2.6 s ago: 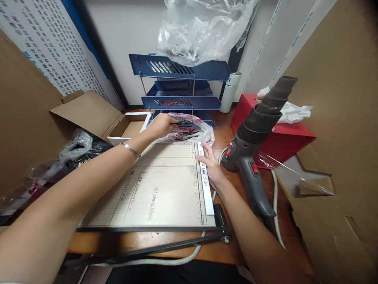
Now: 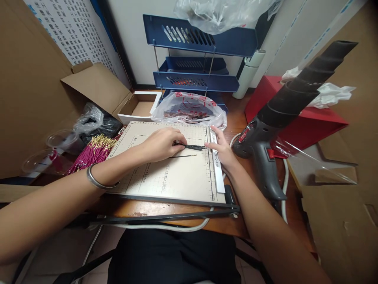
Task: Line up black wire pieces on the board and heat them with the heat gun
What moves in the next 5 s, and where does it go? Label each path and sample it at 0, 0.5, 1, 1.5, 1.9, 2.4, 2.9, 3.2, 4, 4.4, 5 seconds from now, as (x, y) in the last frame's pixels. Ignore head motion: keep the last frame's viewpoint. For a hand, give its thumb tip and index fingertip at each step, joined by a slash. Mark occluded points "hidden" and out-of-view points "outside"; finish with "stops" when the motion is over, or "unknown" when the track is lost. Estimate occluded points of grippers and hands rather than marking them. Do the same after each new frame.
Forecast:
left hand: (182, 146)/(185, 148) (186, 147)/(187, 147) (188, 147)/(190, 148) (191, 147)/(190, 148) (190, 150)/(190, 153) (190, 150)/(191, 152) (190, 139)/(190, 142) (192, 145)/(192, 144) (190, 146)/(191, 149) stops
right hand: (204, 143)/(209, 125) (203, 146)/(209, 125) (202, 146)/(209, 125) (203, 146)/(209, 126) (203, 146)/(206, 126) (198, 151)/(197, 151) (199, 145)/(200, 146) (198, 143)/(199, 144) (203, 150)/(199, 144) (202, 151)/(200, 151) (201, 150)/(201, 149)

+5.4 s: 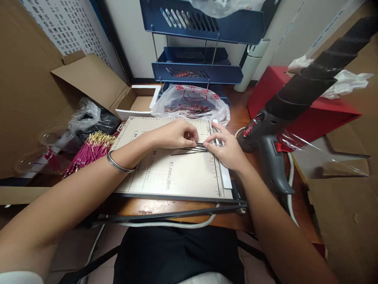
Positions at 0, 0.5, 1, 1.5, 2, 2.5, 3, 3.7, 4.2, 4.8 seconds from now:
left hand: (196, 145)/(196, 145) (197, 142)/(197, 144) (197, 141)/(196, 143) (196, 135)/(195, 138) (196, 137)/(195, 139) (195, 132)/(194, 140) (192, 156)/(190, 154) (185, 151)/(182, 154) (181, 154)/(184, 158) (204, 129)/(206, 133)
right hand: (203, 144)/(204, 145) (204, 143)/(204, 144) (205, 141)/(204, 142) (207, 142)/(204, 142) (204, 140)/(204, 142) (202, 153)/(202, 157) (201, 154)/(201, 154) (211, 142)/(210, 139) (212, 131)/(220, 126) (216, 130)/(218, 120)

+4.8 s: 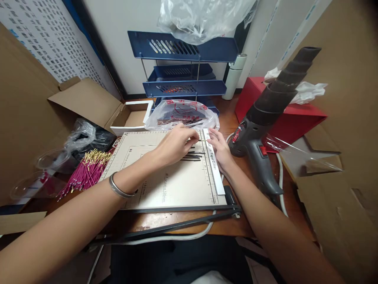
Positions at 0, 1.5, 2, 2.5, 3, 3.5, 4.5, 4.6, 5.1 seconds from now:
single black wire piece: hidden (197, 119) (183, 137) (189, 148) (192, 148) stops
left hand: (195, 139)/(197, 142) (195, 121)/(196, 122) (187, 135)/(185, 137) (188, 148)/(190, 150) (192, 147)/(193, 149) (188, 150)/(187, 152) (193, 149)/(192, 146) (195, 149)/(195, 146) (196, 146)/(196, 149)
right hand: (206, 139)/(208, 129) (211, 129)/(205, 129) (204, 143)/(206, 130) (203, 151)/(203, 130) (201, 147)/(203, 130) (200, 150)/(202, 130) (201, 148)/(200, 149) stops

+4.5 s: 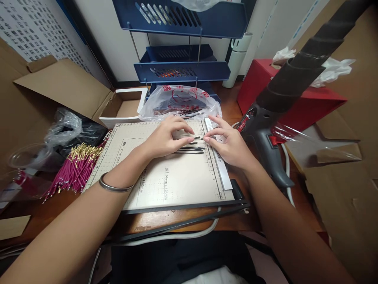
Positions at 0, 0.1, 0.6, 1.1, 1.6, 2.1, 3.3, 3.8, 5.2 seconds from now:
left hand: (196, 140)/(193, 137) (198, 141)/(197, 137) (199, 137)/(199, 140) (199, 137)/(198, 139) (199, 138)/(198, 142) (199, 142)/(198, 146) (198, 140)/(196, 144) (196, 142)/(195, 142) (188, 132)/(186, 137)

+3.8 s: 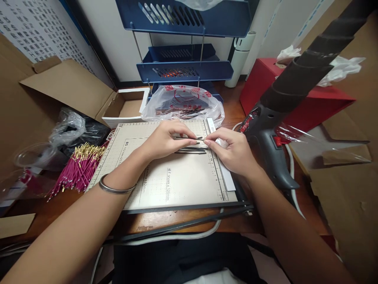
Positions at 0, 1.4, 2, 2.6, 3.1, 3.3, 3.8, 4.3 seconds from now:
left hand: (199, 142)/(198, 142) (191, 132)/(189, 138) (191, 142)/(189, 145) (192, 142)/(191, 144) (202, 139)/(200, 139) (202, 138)/(199, 142) stops

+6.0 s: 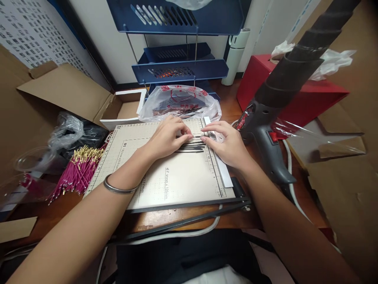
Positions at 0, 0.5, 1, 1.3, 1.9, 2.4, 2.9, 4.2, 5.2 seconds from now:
left hand: (193, 136)/(189, 138) (197, 139)/(198, 136) (196, 135)/(197, 132) (199, 137)/(199, 133) (197, 131)/(199, 138) (197, 136)/(198, 136) (184, 120)/(186, 126) (193, 138)/(194, 141) (197, 141)/(194, 143)
right hand: (202, 137)/(200, 132) (203, 133)/(201, 136) (204, 131)/(202, 133) (203, 132)/(202, 133) (203, 133)/(202, 135) (203, 135)/(201, 137) (199, 137)/(198, 138) (204, 142)/(200, 134) (200, 143)/(201, 146)

